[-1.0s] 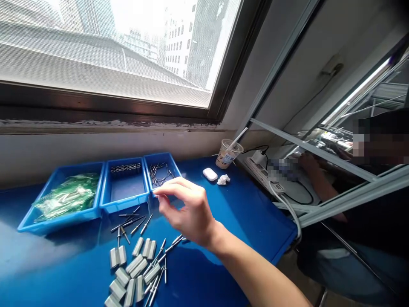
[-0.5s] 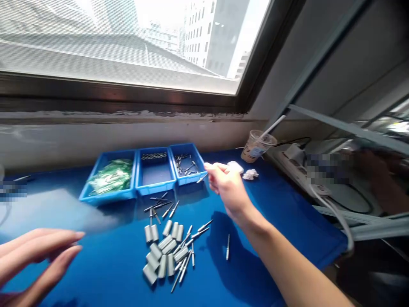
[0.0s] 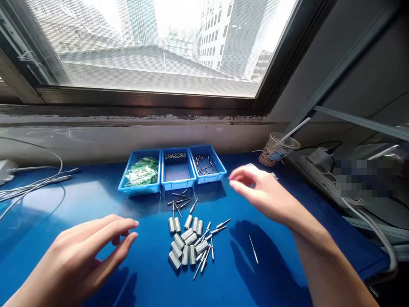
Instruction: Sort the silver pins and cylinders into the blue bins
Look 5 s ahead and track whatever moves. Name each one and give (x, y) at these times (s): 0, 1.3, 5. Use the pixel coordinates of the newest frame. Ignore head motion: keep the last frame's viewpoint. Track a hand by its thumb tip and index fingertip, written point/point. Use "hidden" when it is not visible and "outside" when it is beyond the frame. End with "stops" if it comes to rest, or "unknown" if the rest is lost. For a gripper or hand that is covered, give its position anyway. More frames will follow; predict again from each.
left hand: (126, 236)/(136, 232) (157, 219)/(164, 220) (125, 255)/(145, 251)
right hand: (230, 185)/(231, 186) (209, 185)/(204, 178) (225, 223)/(215, 226)

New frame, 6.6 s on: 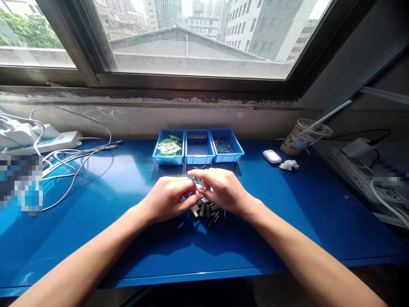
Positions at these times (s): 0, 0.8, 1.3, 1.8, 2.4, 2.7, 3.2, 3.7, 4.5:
silver pin: hidden (195, 178) (218, 154) (231, 142) (229, 150) hidden hidden hidden hidden
left hand: (199, 194)/(192, 197) (192, 181)/(190, 186) (194, 183)/(194, 181) (195, 187)/(196, 189) (195, 188)/(196, 190) (195, 189)/(196, 190) (193, 185)/(194, 186) (193, 186)/(194, 185) (194, 189)/(196, 184)
right hand: (198, 184)/(189, 175) (197, 182)/(191, 170) (220, 157)/(220, 159) (235, 145)/(237, 150) (232, 149)/(233, 152) (229, 146)/(231, 143) (197, 200)/(191, 189) (195, 198)/(195, 193) (205, 185)/(201, 183)

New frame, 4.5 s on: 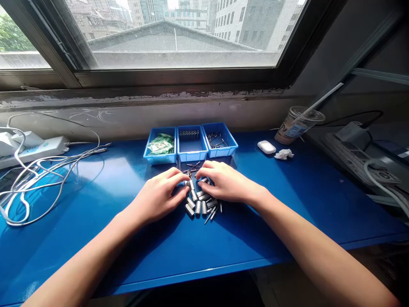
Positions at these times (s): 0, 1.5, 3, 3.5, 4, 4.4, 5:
silver pin: hidden hidden (218, 196) (222, 194) (199, 150) (186, 164) (188, 171)
right hand: (200, 183)/(196, 181) (183, 139)/(182, 139) (232, 201)/(220, 196) (232, 189)/(220, 188) (201, 154)/(200, 144) (196, 164)/(197, 158) (192, 176)/(190, 166)

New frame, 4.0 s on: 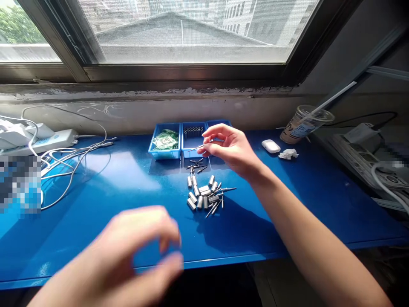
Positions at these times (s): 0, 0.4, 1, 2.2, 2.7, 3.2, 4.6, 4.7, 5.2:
silver pin: (203, 145) (190, 159) (191, 165) (242, 145) hidden hidden hidden hidden hidden
silver pin: hidden hidden hidden hidden (202, 169) (204, 169) (212, 167) (207, 168) (201, 175)
right hand: (205, 149)/(205, 139) (200, 159)/(201, 153) (196, 170)/(194, 161) (246, 132)/(248, 142) (228, 144)/(229, 145) (208, 167)/(207, 169) (217, 168)/(216, 169) (212, 169)/(212, 170) (204, 174)/(203, 177)

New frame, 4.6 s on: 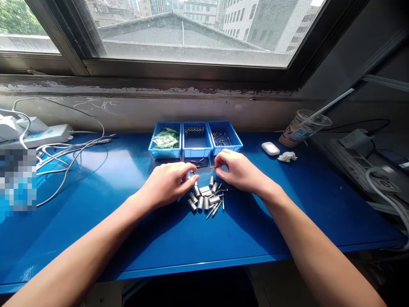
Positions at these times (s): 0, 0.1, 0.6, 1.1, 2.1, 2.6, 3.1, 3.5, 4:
silver pin: (213, 167) (209, 168) (202, 175) (201, 168) (229, 143) (227, 146) hidden hidden hidden
left hand: (197, 177)/(196, 172) (200, 179)/(198, 175) (202, 179)/(197, 185) (197, 172)/(197, 174) (186, 170)/(188, 167) (186, 168)/(186, 168) (185, 167)/(184, 167) (192, 167)/(191, 168) (193, 167)/(193, 167)
right hand: (218, 169)/(218, 170) (214, 169)/(213, 170) (206, 174)/(205, 177) (204, 170)/(205, 174) (231, 142)/(229, 142) (229, 144)/(227, 143) (224, 145)/(222, 142) (205, 164)/(200, 165) (204, 162)/(213, 173)

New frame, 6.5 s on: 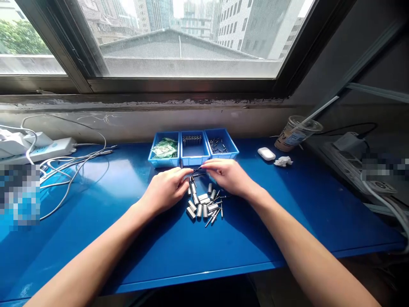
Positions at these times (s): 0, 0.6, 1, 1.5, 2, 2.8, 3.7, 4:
silver pin: hidden hidden hidden (197, 179) (196, 179) (197, 169) (230, 152) hidden
left hand: (187, 179)/(193, 171) (190, 182)/(194, 176) (189, 181)/(194, 176) (191, 180)/(194, 175) (192, 181)/(194, 179) (196, 171)/(195, 174) (192, 175)/(195, 177) (190, 171)/(195, 175)
right hand: (208, 169)/(201, 167) (205, 175)/(198, 176) (208, 180)/(200, 175) (202, 176)/(199, 179) (202, 177)/(198, 179) (200, 172)/(198, 167) (235, 142)/(243, 153) (217, 158)/(221, 161)

